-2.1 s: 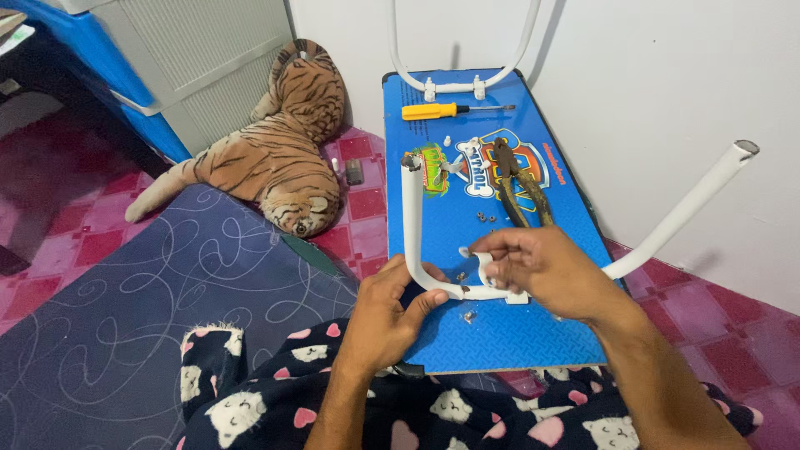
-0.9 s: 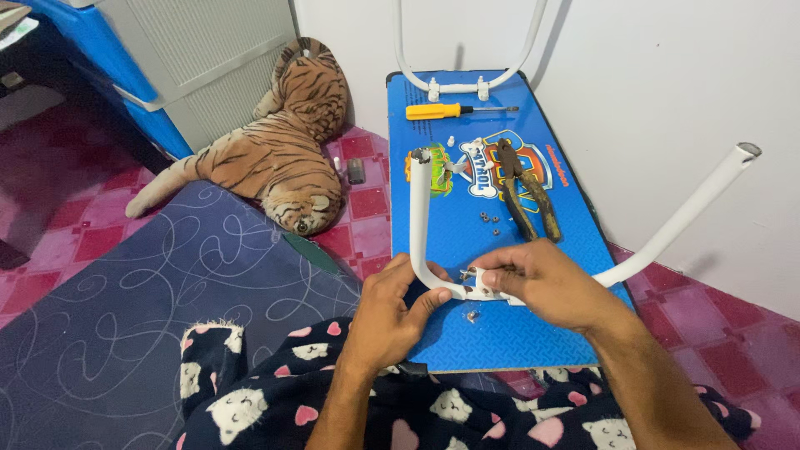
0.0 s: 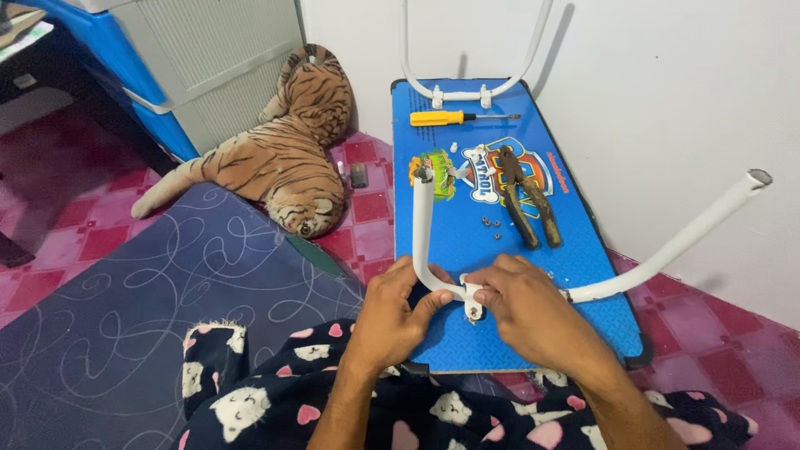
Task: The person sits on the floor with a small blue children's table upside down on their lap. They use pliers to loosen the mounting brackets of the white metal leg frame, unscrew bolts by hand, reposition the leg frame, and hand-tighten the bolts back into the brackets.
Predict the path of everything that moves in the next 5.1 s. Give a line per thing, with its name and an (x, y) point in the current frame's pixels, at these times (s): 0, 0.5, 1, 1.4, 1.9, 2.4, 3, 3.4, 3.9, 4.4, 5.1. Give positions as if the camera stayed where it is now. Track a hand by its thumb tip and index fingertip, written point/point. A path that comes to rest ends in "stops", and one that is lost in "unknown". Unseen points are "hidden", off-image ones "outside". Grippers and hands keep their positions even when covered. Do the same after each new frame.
small white mounting bracket: (464, 172) (464, 172) (464, 172) (464, 172) (464, 172) (464, 172) (464, 172) (464, 172) (463, 190) (463, 209) (568, 286)
right hand: (474, 291)/(467, 280) (476, 300)/(468, 281) (475, 311)/(463, 288) (467, 311)/(463, 290) (480, 311)/(473, 286) (639, 263)/(657, 253) (600, 277)/(604, 258) (674, 282)/(703, 269) (468, 182)/(444, 156) (473, 215)/(461, 201) (578, 287)/(564, 269)

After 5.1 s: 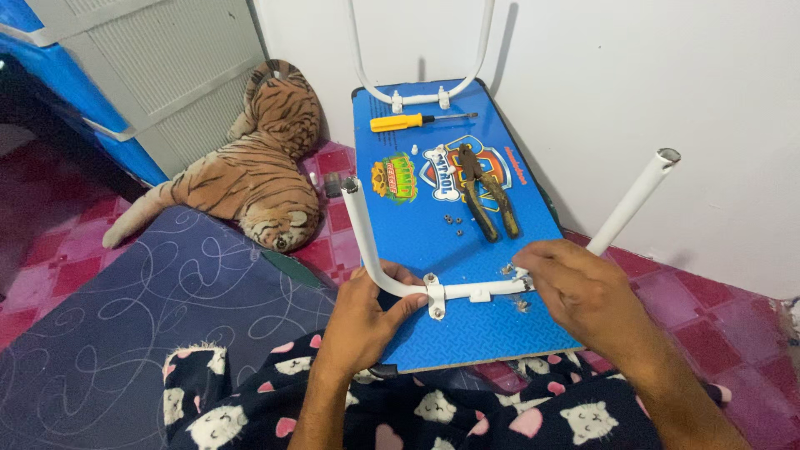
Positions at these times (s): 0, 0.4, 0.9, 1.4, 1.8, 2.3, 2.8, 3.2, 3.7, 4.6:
small white mounting bracket: (521, 273) (528, 270) (539, 275) (529, 275) (521, 275) (524, 274) (526, 284) (520, 288) stops
right hand: (531, 273)/(517, 257) (528, 274)/(512, 264) (535, 278)/(522, 252) (526, 271)/(518, 252) (521, 278)/(512, 257) (522, 275)/(524, 261) (544, 313)/(529, 293) (544, 331)/(525, 297) (498, 370)/(522, 302) (533, 355)/(523, 306)

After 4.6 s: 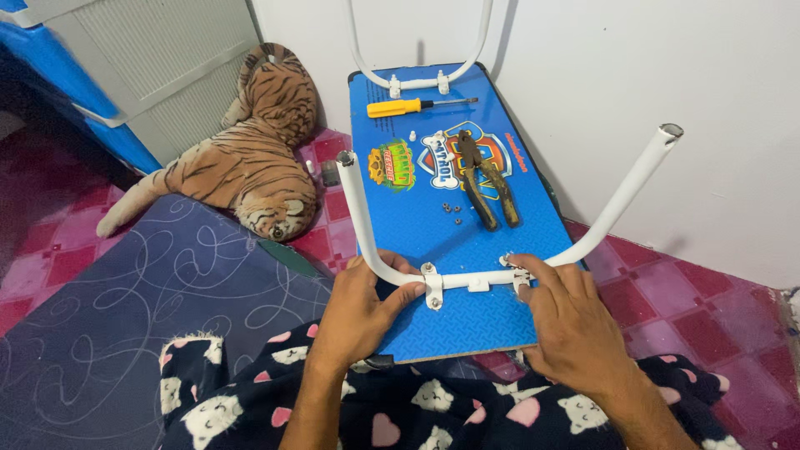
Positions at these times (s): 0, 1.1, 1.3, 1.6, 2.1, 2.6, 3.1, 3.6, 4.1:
right hand: (532, 343)/(522, 294) (518, 277)/(497, 260) (514, 272)/(495, 260) (517, 283)/(493, 267) (528, 276)/(503, 266) (503, 260)/(537, 262) stops

